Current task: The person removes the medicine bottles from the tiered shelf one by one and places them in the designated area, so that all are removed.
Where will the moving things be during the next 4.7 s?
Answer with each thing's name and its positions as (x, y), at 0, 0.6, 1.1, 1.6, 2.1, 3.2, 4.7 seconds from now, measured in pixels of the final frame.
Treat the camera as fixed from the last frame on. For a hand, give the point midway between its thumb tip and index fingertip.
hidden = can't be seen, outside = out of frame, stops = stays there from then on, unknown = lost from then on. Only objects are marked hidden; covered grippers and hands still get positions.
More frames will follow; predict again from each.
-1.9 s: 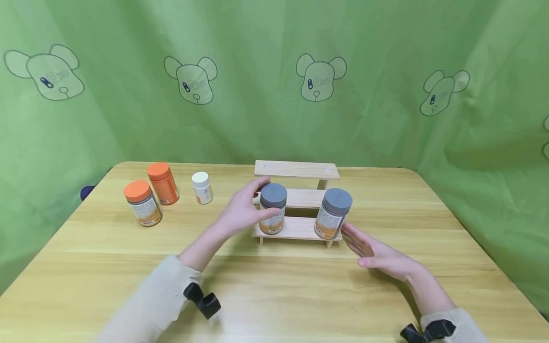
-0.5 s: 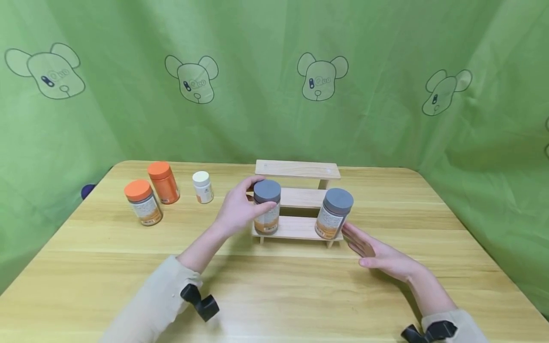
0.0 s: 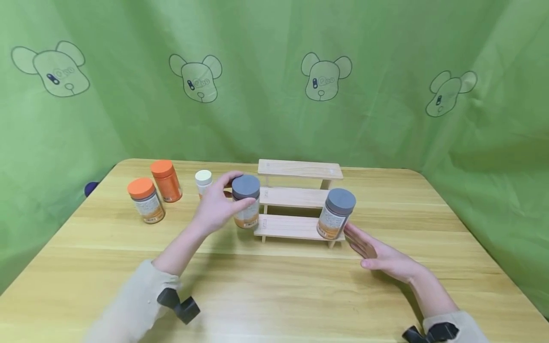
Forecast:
gray-lidded medicine bottle: (246, 202) (207, 195) (187, 194) (180, 197) (181, 202) stops
left hand: (263, 187) (223, 179) (202, 178) (194, 182) (194, 187) (193, 189) (255, 180)

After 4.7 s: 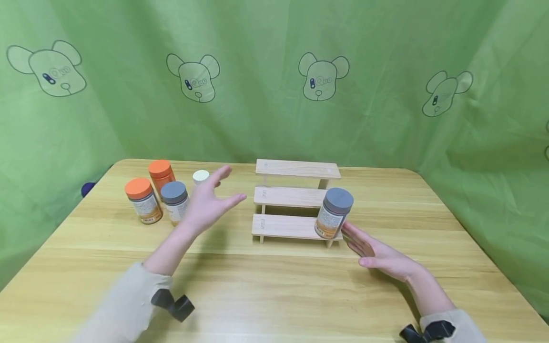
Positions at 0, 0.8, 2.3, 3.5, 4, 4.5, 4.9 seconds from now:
gray-lidded medicine bottle: (334, 213) (334, 213) (334, 213) (331, 213) (325, 211) (313, 207) (288, 199)
left hand: (253, 180) (314, 189) (351, 199) (347, 198) (343, 197) (330, 192) (304, 183)

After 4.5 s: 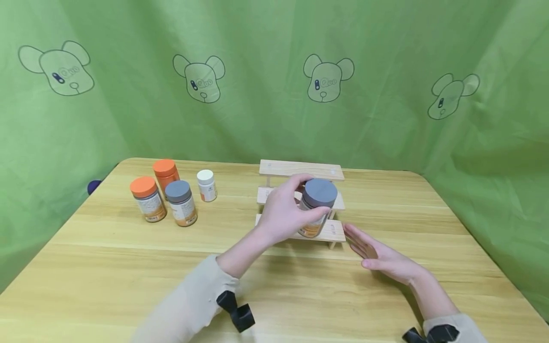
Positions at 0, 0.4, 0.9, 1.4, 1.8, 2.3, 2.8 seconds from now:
gray-lidded medicine bottle: (316, 208) (291, 200) (252, 192) (225, 191) (223, 195) (225, 202) (224, 205)
left hand: (333, 193) (308, 184) (267, 176) (240, 176) (237, 181) (239, 188) (238, 192)

